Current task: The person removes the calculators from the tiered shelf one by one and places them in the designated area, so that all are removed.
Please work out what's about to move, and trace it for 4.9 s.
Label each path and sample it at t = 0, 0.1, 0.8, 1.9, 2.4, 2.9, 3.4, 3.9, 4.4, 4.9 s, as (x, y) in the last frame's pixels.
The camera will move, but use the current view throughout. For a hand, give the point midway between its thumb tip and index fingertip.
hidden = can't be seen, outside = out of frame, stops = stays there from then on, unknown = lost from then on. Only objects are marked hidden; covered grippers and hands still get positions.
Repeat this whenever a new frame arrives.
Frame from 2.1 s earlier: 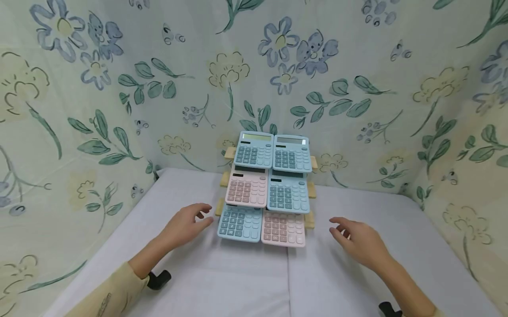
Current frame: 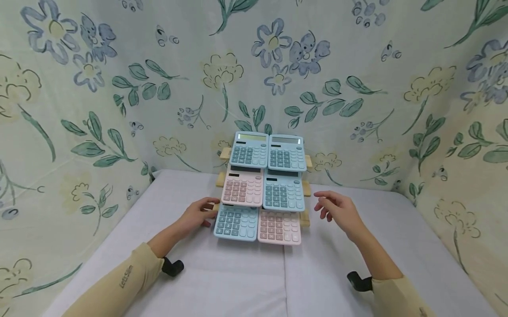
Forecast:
right hand: (321, 198) (321, 193) (315, 171) (309, 161) stops

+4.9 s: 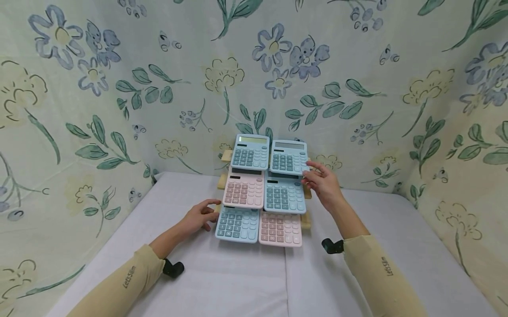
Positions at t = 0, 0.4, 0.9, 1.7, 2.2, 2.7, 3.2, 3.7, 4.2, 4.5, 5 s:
light blue calculator: (289, 158) (290, 158) (292, 157) (297, 159) (296, 159) (296, 159) (300, 159) (312, 159) (326, 163) (335, 165) (355, 172)
right hand: (309, 167) (310, 167) (314, 165) (320, 166) (320, 165) (320, 164) (325, 163) (336, 165) (352, 168) (362, 171) (384, 178)

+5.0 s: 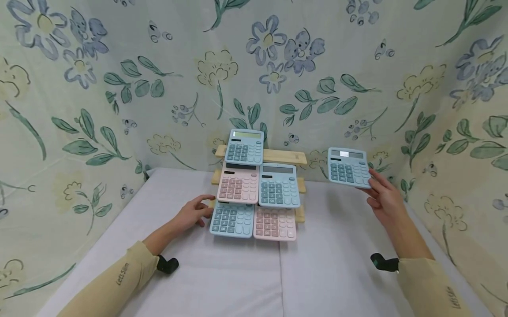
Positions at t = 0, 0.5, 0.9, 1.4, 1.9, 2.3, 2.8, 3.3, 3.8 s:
light blue calculator: (348, 167) (360, 179) (366, 187) (367, 195) (369, 197) stops
right hand: (376, 173) (387, 184) (392, 192) (393, 200) unknown

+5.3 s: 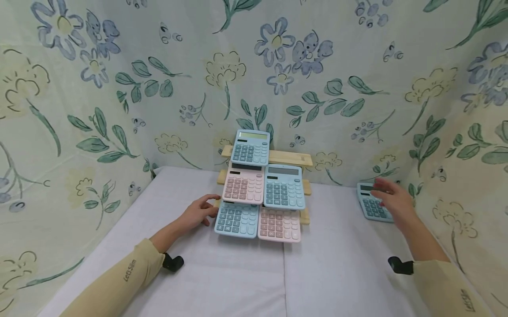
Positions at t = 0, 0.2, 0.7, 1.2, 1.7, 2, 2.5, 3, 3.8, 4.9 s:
right hand: (379, 185) (378, 188) (390, 207) (391, 213) (388, 209) (388, 208) (379, 195) (354, 179) (321, 166) (285, 159)

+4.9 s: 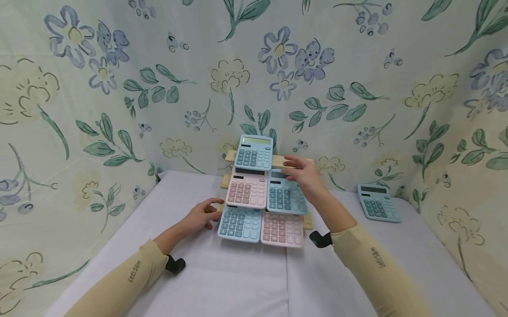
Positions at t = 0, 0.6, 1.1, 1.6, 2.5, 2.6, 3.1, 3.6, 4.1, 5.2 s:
light blue calculator: (254, 152) (254, 152) (254, 153) (254, 153) (256, 155) (256, 156) (256, 155) (256, 154) (259, 155) (272, 154)
right hand: (288, 163) (278, 162) (273, 163) (272, 163) (275, 164) (274, 164) (271, 164) (272, 162) (276, 163) (291, 162)

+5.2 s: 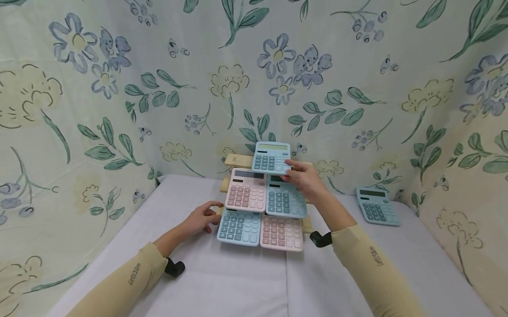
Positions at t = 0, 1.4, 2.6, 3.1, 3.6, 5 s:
light blue calculator: (271, 158) (329, 162) (347, 194) (344, 199) stops
right hand: (290, 165) (351, 172) (369, 201) (367, 207) (367, 210) (360, 215)

